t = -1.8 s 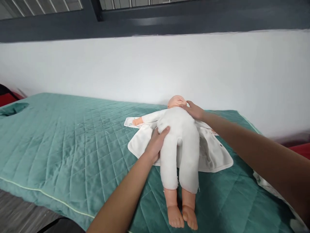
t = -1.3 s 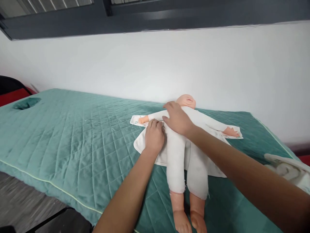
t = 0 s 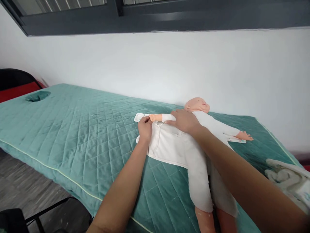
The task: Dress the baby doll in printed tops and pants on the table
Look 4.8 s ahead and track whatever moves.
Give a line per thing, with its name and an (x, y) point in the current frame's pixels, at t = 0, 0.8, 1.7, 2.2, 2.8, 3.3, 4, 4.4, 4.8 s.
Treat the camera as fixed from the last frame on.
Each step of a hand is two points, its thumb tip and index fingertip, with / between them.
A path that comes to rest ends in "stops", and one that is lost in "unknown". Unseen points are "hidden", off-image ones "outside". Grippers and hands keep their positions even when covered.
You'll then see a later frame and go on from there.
baby doll: (203, 142) (207, 139) (204, 138) (202, 136) (191, 135) (190, 136) (188, 135) (193, 137) (193, 136)
white printed baby top: (172, 144) (174, 144) (174, 142) (172, 140) (172, 131) (176, 133) (174, 130) (174, 128) (178, 129)
left hand: (153, 119)/(154, 117) (161, 121)/(162, 124) (160, 122)/(157, 124) (165, 124)/(163, 125) (174, 116)/(175, 119) (188, 115)/(189, 116) (178, 133)/(174, 129) (192, 129)/(195, 131) (192, 124)/(194, 126)
right hand: (166, 119)/(172, 118) (167, 123)/(174, 120) (223, 122)/(222, 122) (221, 127)/(222, 129) (208, 127)/(212, 123) (200, 132)/(200, 123) stops

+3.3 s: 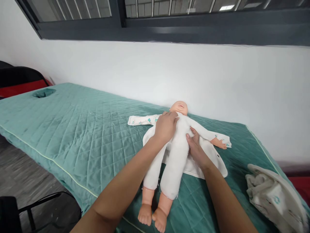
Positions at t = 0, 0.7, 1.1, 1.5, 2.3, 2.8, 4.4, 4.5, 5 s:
baby doll: (177, 137) (176, 136) (179, 138) (178, 137) (175, 142) (169, 130) (164, 131) (164, 131) (164, 136)
white printed baby top: (167, 135) (165, 131) (164, 129) (167, 130) (185, 140) (195, 150) (196, 149) stops
left hand: (176, 117)/(177, 119) (164, 133)/(163, 130) (177, 130)/(180, 132) (176, 125)/(179, 128) (205, 124)/(204, 122) (210, 134)/(213, 134) (204, 137)/(201, 138) (203, 137)/(200, 138) unknown
right hand: (186, 134)/(189, 126) (187, 134)/(189, 127) (187, 133)/(189, 127) (187, 133)/(189, 127) (186, 132)/(189, 124) (183, 137)/(182, 127) (248, 126)/(246, 137) (249, 125)/(244, 135) (214, 128)/(210, 122)

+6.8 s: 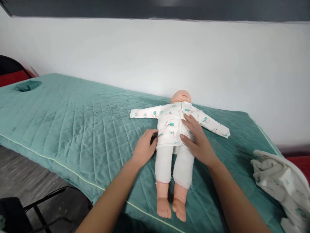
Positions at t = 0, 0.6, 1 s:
left hand: (156, 137)/(160, 132) (157, 149)/(160, 139) (159, 146)/(161, 138)
right hand: (181, 136)/(181, 120) (198, 152)/(199, 140) (200, 148)/(199, 145)

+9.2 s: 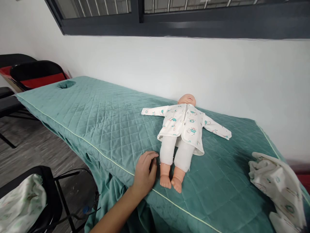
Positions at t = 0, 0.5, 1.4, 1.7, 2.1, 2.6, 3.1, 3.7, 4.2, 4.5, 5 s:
baby doll: (181, 131) (181, 131) (181, 131) (181, 131) (183, 129) (184, 128) (184, 124) stops
white printed baby top: (183, 125) (183, 125) (187, 119) (187, 120) (186, 121) (186, 121) (186, 120) (188, 115) stops
left hand: (154, 160)/(159, 157) (157, 123)/(158, 123) (177, 107)/(182, 108) (161, 101)/(164, 102) (149, 103)/(152, 102) (148, 105)/(150, 102) (146, 104)/(144, 102) (182, 116)/(184, 111) (180, 126)/(185, 119) (167, 110)/(167, 111) (170, 116)/(169, 111)

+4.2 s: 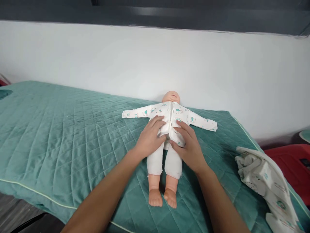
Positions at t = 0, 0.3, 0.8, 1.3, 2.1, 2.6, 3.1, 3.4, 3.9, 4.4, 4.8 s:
white printed baby pants: (265, 181) (265, 181) (265, 181) (265, 181) (265, 181) (265, 181) (273, 203) (231, 206) (192, 213) (176, 227) hidden
left hand: (164, 134)/(168, 124) (146, 116)/(146, 117) (150, 122)/(149, 116) (150, 138)/(150, 125) (146, 135)/(151, 123) (145, 140)/(147, 128) (144, 165)/(157, 162) (193, 207)/(191, 175) outside/(200, 222) unknown
right hand: (172, 141)/(172, 129) (191, 128)/(191, 130) (189, 128)/(189, 125) (189, 144)/(194, 132) (191, 149)/(192, 138) (193, 162)/(196, 150) (272, 181)/(278, 183) (267, 220)/(268, 209) unknown

